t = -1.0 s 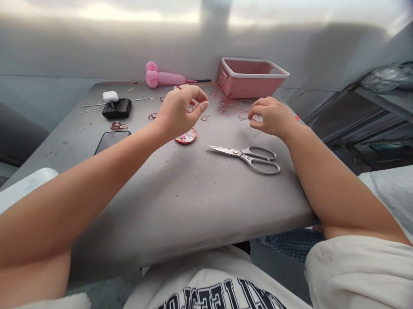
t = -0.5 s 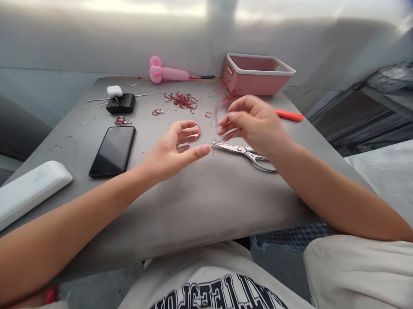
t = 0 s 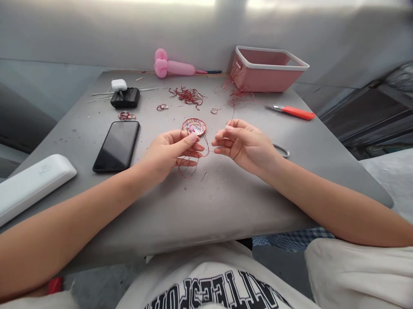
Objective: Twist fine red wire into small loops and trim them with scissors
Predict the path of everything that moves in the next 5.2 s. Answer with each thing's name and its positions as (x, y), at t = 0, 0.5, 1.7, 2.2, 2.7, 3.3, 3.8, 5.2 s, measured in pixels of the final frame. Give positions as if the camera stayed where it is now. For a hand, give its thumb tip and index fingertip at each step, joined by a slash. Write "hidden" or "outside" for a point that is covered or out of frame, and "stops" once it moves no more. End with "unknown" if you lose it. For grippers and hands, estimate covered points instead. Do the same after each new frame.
long fine red wire: (201, 153) (197, 161) (195, 155) (196, 151) (193, 152) (196, 160) (199, 156) (194, 150)
left hand: (202, 134)/(196, 144) (197, 135)/(197, 144) (183, 130)/(176, 139) (178, 129)/(174, 137) (175, 130)/(172, 137) (187, 129)/(186, 138) (189, 130)/(188, 142) (180, 125)/(181, 138)
right hand: (223, 129)/(229, 131) (230, 132)/(229, 136) (243, 127)/(237, 121) (286, 82)/(280, 100) unknown

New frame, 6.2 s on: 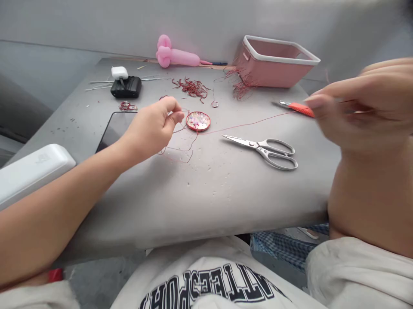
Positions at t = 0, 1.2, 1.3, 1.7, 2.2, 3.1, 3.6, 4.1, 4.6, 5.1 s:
long fine red wire: (194, 139) (201, 156) (201, 154) (214, 150) (180, 93) (213, 105) (221, 149) (217, 125) (191, 118) (191, 114)
left hand: (180, 117)/(179, 123) (192, 159)/(190, 165) (189, 159)/(188, 166) (208, 158)/(209, 166) (182, 104)/(183, 122) (226, 141)/(220, 148) (223, 153)/(222, 148) (190, 145)/(189, 149) (202, 130)/(196, 136) (200, 124)/(198, 130)
right hand: (300, 108)/(312, 113) (275, 128)/(289, 136) unknown

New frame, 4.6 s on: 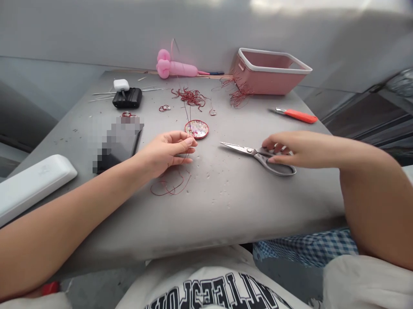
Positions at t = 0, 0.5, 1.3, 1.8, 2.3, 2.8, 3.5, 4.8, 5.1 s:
grey-handled scissors: (258, 154) (253, 152) (230, 164) (230, 163) (243, 155) (248, 158) stops
long fine red wire: (188, 129) (188, 125) (187, 121) (182, 112) (170, 99) (157, 86) (156, 87) (158, 84) (181, 80)
curled red wire offcut: hidden hidden hidden hidden (177, 177) (186, 163) (201, 155) stops
left hand: (199, 140)/(193, 145) (196, 135)/(195, 140) (197, 134)/(196, 140) (195, 131)/(193, 138) (185, 122)/(186, 125) (175, 113)/(176, 115) (184, 122)/(181, 127) (181, 122)/(181, 126) (187, 132)/(188, 136)
right hand: (268, 157)/(265, 150) (265, 160)/(272, 154) (225, 182)/(253, 169) (226, 178)/(245, 176) (245, 159)/(239, 158) (201, 169)/(206, 171) (221, 136)/(208, 134) (217, 133)/(213, 138) (248, 124)/(243, 125)

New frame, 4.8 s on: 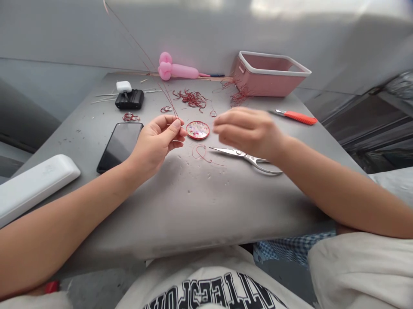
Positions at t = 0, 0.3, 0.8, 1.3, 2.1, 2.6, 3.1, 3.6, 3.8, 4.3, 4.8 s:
grey-handled scissors: (247, 157) (247, 157) (244, 154) (265, 124) (266, 130) (255, 141) (233, 149) (223, 147) stops
long fine red wire: (161, 86) (183, 82) (191, 86) (206, 110) (206, 115) (176, 110) (170, 93) (174, 91) (169, 95) (177, 101) (202, 132)
curled red wire offcut: (203, 155) (203, 155) (203, 155) (203, 155) (203, 155) (203, 155) (203, 155) (212, 141) (215, 135) hidden hidden
left hand: (183, 122)/(182, 126) (189, 132)/(189, 136) (188, 134)/(189, 137) (170, 128)/(179, 131) (169, 131)/(177, 135) (163, 124)/(167, 128) (165, 119)/(166, 122) (164, 124)/(166, 127) (163, 125)/(165, 127) (174, 128)/(174, 132) (187, 153)/(183, 158)
right hand: (218, 133)/(214, 138) (249, 125)/(244, 126) (263, 159)/(263, 157) (290, 145)/(260, 155) (283, 150)/(259, 157) (255, 164)/(267, 160) (245, 155)/(236, 153) (189, 168)/(191, 178) (219, 130)/(218, 141) (223, 114)/(221, 109) (213, 95)/(211, 91)

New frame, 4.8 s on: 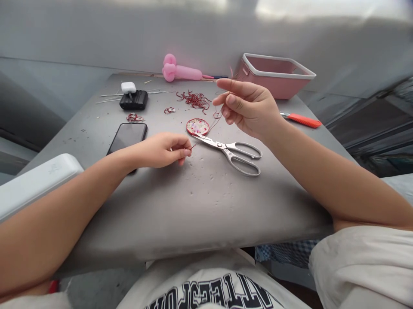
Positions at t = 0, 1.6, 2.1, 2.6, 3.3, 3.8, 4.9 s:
grey-handled scissors: (228, 150) (228, 150) (228, 150) (229, 148) (242, 156) stops
long fine red wire: (206, 133) (181, 190) (166, 188) (166, 189) (171, 183) (167, 194) (165, 190)
left hand: (191, 154)/(187, 159) (219, 165)/(210, 167) (210, 145)/(207, 151) (199, 138)/(197, 141) (202, 137)/(200, 142) (217, 153)/(212, 159) (199, 137)/(196, 140)
right hand: (219, 96)/(216, 93) (210, 144)/(208, 152) (207, 140)/(210, 139) (248, 161)/(245, 158) (252, 161)/(249, 158) (220, 154)/(218, 159) (256, 163)/(253, 160)

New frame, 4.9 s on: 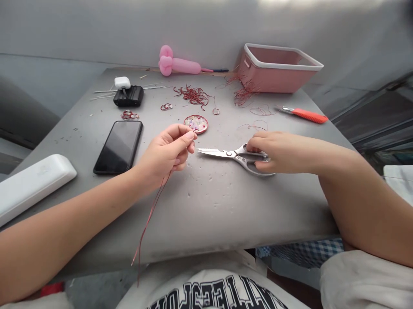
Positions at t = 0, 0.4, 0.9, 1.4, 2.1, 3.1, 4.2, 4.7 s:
grey-handled scissors: (240, 155) (246, 116) (211, 140) (213, 142) (254, 157) stops
long fine red wire: (158, 196) (151, 194) (154, 206) (156, 201) (156, 204) (159, 203) (238, 139) (258, 132)
left hand: (195, 137)/(192, 140) (176, 123)/(174, 125) (185, 130)/(182, 133) (187, 131)/(184, 133) (193, 136)/(190, 141) (219, 163)/(211, 177) (221, 168)/(210, 174) (196, 149)/(195, 158)
right hand: (257, 163)/(254, 159) (231, 138)/(253, 128) (203, 157)/(229, 146) (204, 154)/(232, 152) (258, 152)/(251, 148) (216, 161)/(218, 166) (275, 84)/(286, 97) (294, 72)/(304, 84)

